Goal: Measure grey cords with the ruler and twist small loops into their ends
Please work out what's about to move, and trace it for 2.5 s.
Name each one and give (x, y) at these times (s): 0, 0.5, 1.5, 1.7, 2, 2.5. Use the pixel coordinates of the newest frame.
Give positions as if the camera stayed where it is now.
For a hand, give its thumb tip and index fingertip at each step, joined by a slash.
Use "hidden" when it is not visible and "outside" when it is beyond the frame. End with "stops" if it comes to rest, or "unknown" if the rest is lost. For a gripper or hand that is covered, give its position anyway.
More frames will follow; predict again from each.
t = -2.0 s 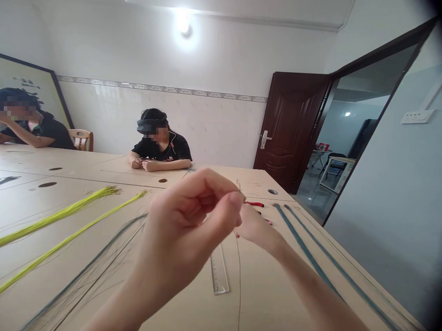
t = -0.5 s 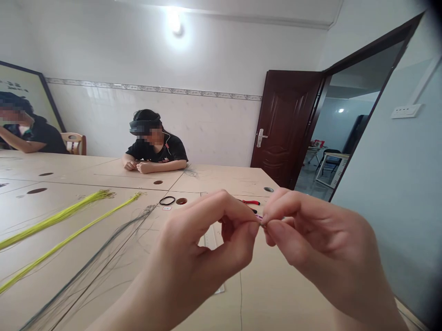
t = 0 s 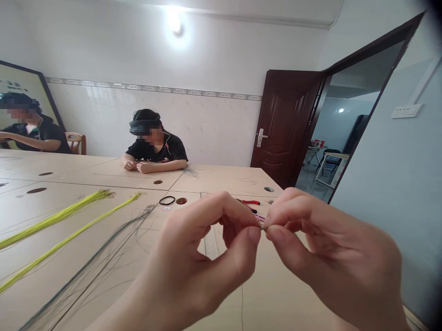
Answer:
left hand: (247, 222)/(256, 235) (247, 228)/(257, 242) (244, 232)/(256, 248) (244, 231)/(256, 244) (239, 236)/(253, 250) (239, 235)/(255, 249)
right hand: (265, 227)/(268, 240) (265, 230)/(269, 242) (267, 232)/(272, 246) (269, 234)/(273, 248) (269, 234)/(271, 249) (269, 236)/(269, 246)

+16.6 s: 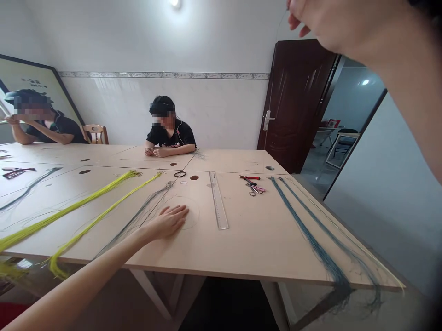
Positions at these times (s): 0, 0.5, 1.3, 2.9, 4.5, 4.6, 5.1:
clear plastic ruler: (218, 198) (218, 198) (218, 198) (218, 198) (223, 219) (224, 226) (235, 250)
thin grey cord: (202, 181) (235, 221) (235, 192) (225, 188) hidden hidden hidden
left hand: (186, 222)/(189, 212) (211, 181)/(221, 186) (243, 158)/(243, 165) (227, 168)/(226, 173) unknown

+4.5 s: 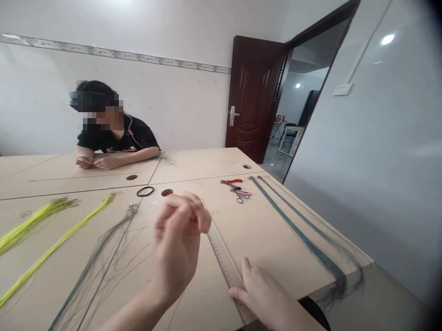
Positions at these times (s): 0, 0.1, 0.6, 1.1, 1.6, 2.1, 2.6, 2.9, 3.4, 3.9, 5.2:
clear plastic ruler: (220, 248) (223, 257) (247, 295) (240, 186) (245, 214) (233, 222) (230, 224) (231, 225) (230, 226) (231, 204) (209, 229)
right hand: (237, 288)/(242, 272) (240, 295)/(251, 305) (256, 311)/outside (230, 204)/(232, 190) (230, 221)/(233, 213) (227, 232)/(228, 229) (227, 233)/(227, 229) (226, 233)/(227, 229) (226, 233)/(226, 230) (227, 222)/(233, 241) (221, 239)/(224, 243)

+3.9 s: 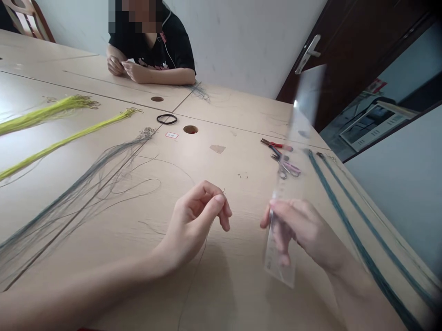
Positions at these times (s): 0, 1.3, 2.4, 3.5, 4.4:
clear plastic ruler: (294, 175) (235, 198) stops
thin grey cord: (197, 276) (201, 286) (195, 295) stops
left hand: (224, 195)/(224, 211) (243, 223)/(241, 236) (238, 234)/(239, 241) (240, 236)/(238, 245) (240, 236)/(235, 245)
right hand: (269, 200)/(268, 233) (253, 226)/(256, 235) (248, 229)/(251, 245) (247, 235)/(253, 250) (248, 238)/(255, 255)

